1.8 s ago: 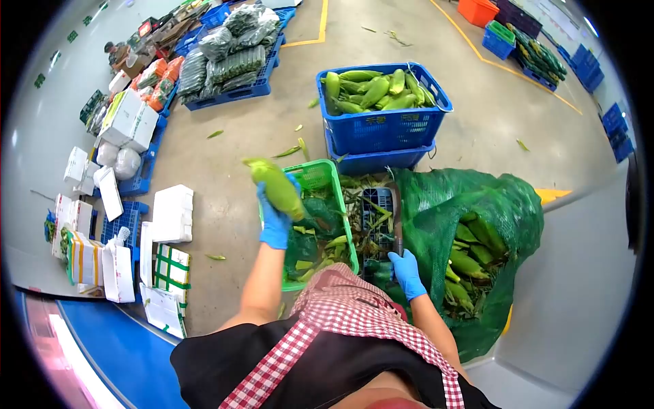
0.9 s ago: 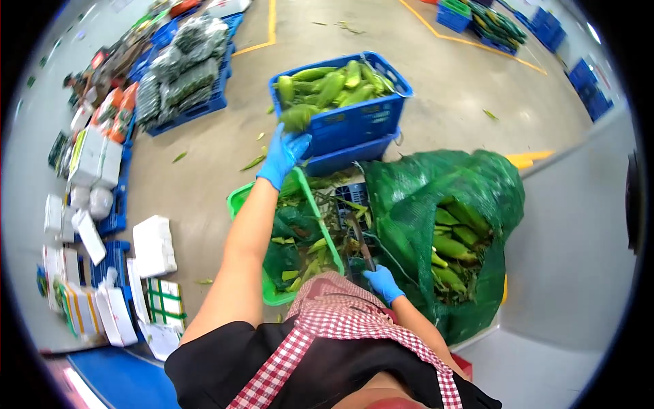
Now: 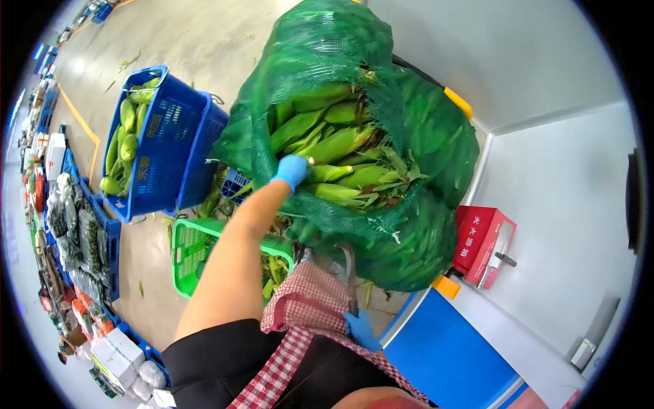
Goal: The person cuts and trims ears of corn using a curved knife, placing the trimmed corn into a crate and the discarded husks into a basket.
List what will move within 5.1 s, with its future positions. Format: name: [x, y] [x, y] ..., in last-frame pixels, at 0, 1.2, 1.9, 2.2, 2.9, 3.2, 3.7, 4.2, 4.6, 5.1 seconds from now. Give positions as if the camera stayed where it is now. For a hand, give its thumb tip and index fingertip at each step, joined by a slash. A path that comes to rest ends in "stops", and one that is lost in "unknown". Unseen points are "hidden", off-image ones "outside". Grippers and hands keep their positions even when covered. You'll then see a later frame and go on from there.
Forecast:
curved knife: [350, 281] [166, 300] [210, 298] [243, 275] [360, 281] [366, 271] [188, 280] [192, 311] [192, 320] [104, 284]
green ear of corn: [335, 146] [145, 357] [158, 343] [71, 237] hidden hidden hidden hidden hidden hidden
green ear of corn: hidden [330, 157] [330, 157] [330, 157] [348, 141] [311, 137] [179, 316] [167, 361] [162, 343] [154, 331]
left hand: [306, 165]/[300, 168] [148, 352]/[148, 342] [160, 337]/[166, 332] [98, 247]/[108, 238] [348, 152]/[343, 127] [317, 157]/[304, 129] [180, 317]/[168, 299] [165, 363]/[156, 355] [155, 349]/[152, 347] [149, 343]/[148, 339]
right hand: [344, 315]/[348, 318] [203, 323]/[208, 318] [235, 312]/[242, 306] [270, 301]/[280, 297] [347, 312]/[350, 317] [354, 309]/[358, 312] [230, 322]/[237, 311] [213, 323]/[218, 313] [211, 329]/[215, 318] [130, 322]/[137, 324]

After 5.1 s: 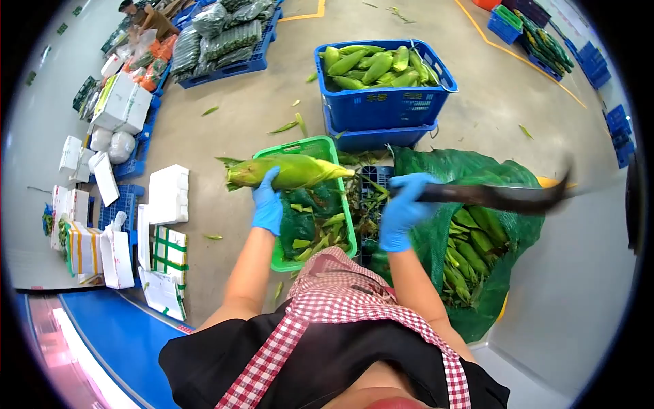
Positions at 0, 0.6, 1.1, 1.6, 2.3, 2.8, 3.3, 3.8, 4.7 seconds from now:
curved knife: [490, 196] [370, 228] [392, 152] [390, 97] [371, 163] [433, 256] [423, 319] [446, 314] [389, 201]
green ear of corn: [286, 172] [286, 173] [328, 184] [316, 218] [290, 226] hidden hidden hidden hidden
green ear of corn: hidden hidden hidden hidden hidden [471, 251] [473, 261] [481, 211] [269, 165]
pale green corn husk: hidden hidden hidden [326, 133] [346, 197] [345, 203] hidden hidden hidden
left hand: [276, 171]/[266, 165] [268, 165]/[276, 164] [311, 155]/[320, 163] [310, 173]/[315, 180] [271, 203]/[273, 208] [336, 215]/[335, 216] [457, 260]/[464, 256] [474, 191]/[473, 189] [240, 159]/[251, 144]
right hand: [393, 181]/[389, 188] [369, 257]/[371, 258] [361, 201]/[364, 200] [347, 134]/[350, 128] [354, 189]/[359, 192] [412, 276]/[411, 282] [404, 324]/[400, 328] [421, 322]/[419, 327] [384, 231]/[385, 234]

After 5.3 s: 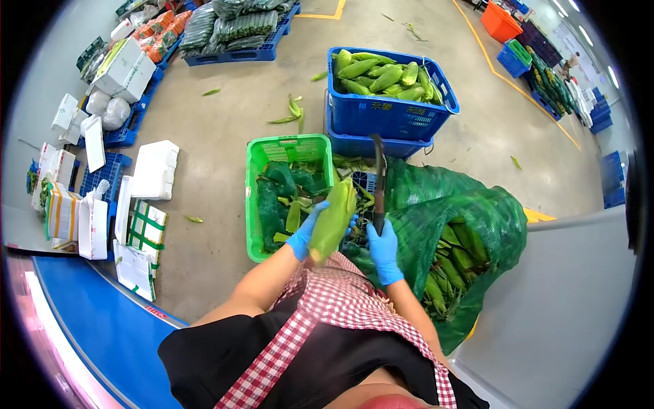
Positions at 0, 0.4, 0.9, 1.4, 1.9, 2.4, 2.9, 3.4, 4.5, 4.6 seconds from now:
curved knife: [380, 184] [380, 210] [379, 236] [389, 293] [357, 333] [372, 334] [444, 327] [345, 220] [372, 229] [375, 240]
green ear of corn: [333, 219] [296, 194] [339, 125] [409, 99] hidden hidden hidden hidden hidden hidden
green ear of corn: [447, 287] [447, 287] [447, 287] [447, 287] [443, 300] [478, 268] [433, 208] [280, 209] [376, 73] [390, 71]
left hand: [333, 210]/[350, 206] [298, 204]/[297, 200] [330, 112]/[338, 117] [436, 237]/[433, 240] [433, 303]/[446, 295] [464, 279]/[480, 260] [437, 185]/[442, 184] [299, 205]/[293, 194] [365, 90]/[370, 94] [394, 101]/[397, 105]
right hand: [371, 222]/[376, 224] [361, 216]/[362, 213] [372, 264]/[375, 268] [371, 311]/[370, 315] [338, 335]/[333, 337] [349, 336]/[346, 339] [410, 330]/[411, 329] [350, 240]/[355, 239] [365, 261]/[365, 264] [366, 268]/[367, 272]

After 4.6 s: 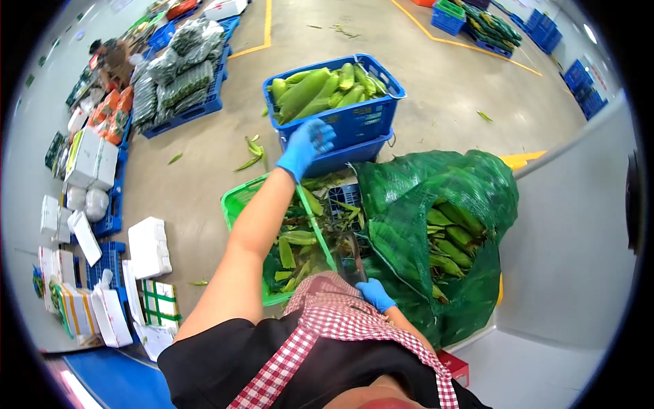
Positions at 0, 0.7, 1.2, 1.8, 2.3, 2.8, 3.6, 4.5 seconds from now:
curved knife: [357, 256] [382, 330] [373, 340] [435, 260] [346, 254] [329, 240] [391, 306] [373, 331]
green ear of corn: hidden [452, 262] [426, 261] [364, 239] [256, 234] [267, 203] hidden hidden
left hand: [317, 121]/[323, 123] [446, 258]/[448, 250] [418, 262]/[426, 251] [379, 240]/[373, 237] [261, 238]/[258, 224] [276, 205]/[266, 195] [427, 241]/[428, 241] [445, 267]/[453, 254]
right hand: [357, 284]/[360, 287] [363, 345]/[359, 349] [352, 349]/[352, 351] [412, 296]/[414, 297] [352, 276]/[357, 276] [337, 274]/[342, 274] [378, 326]/[378, 329] [354, 343]/[353, 343]

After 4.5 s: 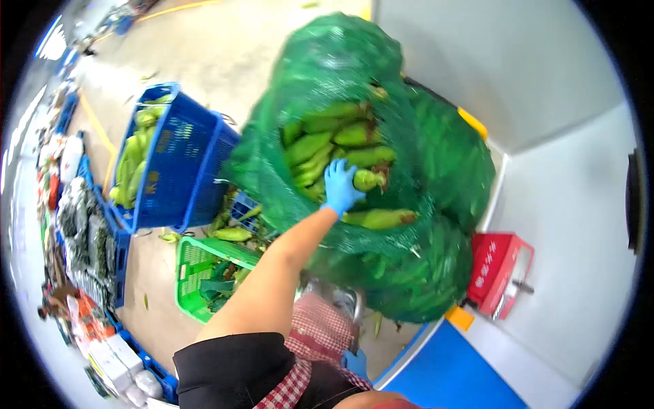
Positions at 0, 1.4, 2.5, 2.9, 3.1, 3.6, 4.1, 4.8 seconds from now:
curved knife: [357, 322] [121, 303] [274, 286] [329, 298] [356, 308] [367, 318] [332, 278] [226, 328]
green ear of corn: [360, 180] [127, 373] [83, 173] hidden hidden hidden hidden hidden
green ear of corn: [381, 219] [381, 219] [381, 219] [381, 219] [381, 219] [378, 216] [132, 279] [160, 375]
left hand: [363, 191]/[356, 169] [131, 361]/[130, 355] [112, 200]/[112, 201] [233, 232]/[241, 229] [329, 195]/[333, 189] [371, 230]/[372, 207] [135, 279]/[146, 253] [153, 371]/[154, 361]
right hand: [345, 352]/[346, 352] [153, 333]/[156, 326] [293, 319]/[299, 320] [335, 332]/[339, 336] [347, 342]/[350, 344] [351, 350]/[352, 350] [345, 320]/[349, 317] [238, 334]/[229, 328]

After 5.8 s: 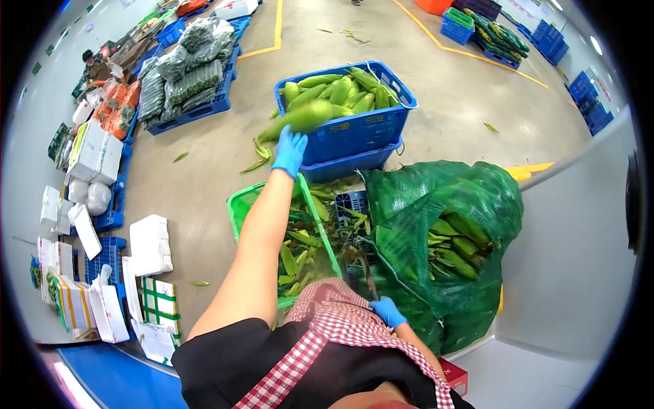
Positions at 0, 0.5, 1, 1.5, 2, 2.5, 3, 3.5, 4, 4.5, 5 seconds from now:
curved knife: [368, 274] [386, 312] [383, 339] [387, 337] [424, 270] [351, 267] [329, 247] [379, 185] [335, 234] [322, 246] [360, 212]
green ear of corn: [300, 119] [351, 112] hidden hidden hidden hidden hidden hidden hidden hidden hidden
green ear of corn: [459, 265] [459, 265] [461, 264] [460, 261] [374, 221] [264, 232] [283, 214] [292, 196] [266, 222] [289, 217] [296, 220]
left hand: [286, 131]/[294, 129] [418, 236]/[416, 241] [459, 272]/[464, 258] [459, 270]/[470, 256] [391, 230]/[385, 214] [274, 238]/[271, 222] [293, 212]/[283, 206] [300, 205]/[293, 195] [273, 221]/[267, 217] [288, 215]/[289, 212] [289, 212]/[295, 211]
right hand: [369, 302]/[372, 306] [375, 333]/[375, 334] [366, 349]/[365, 352] [368, 349]/[367, 351] [407, 300]/[411, 301] [357, 281]/[363, 279] [337, 268]/[342, 266] [372, 226]/[374, 230] [343, 260]/[349, 260] [328, 270]/[332, 270] [345, 252]/[348, 255]

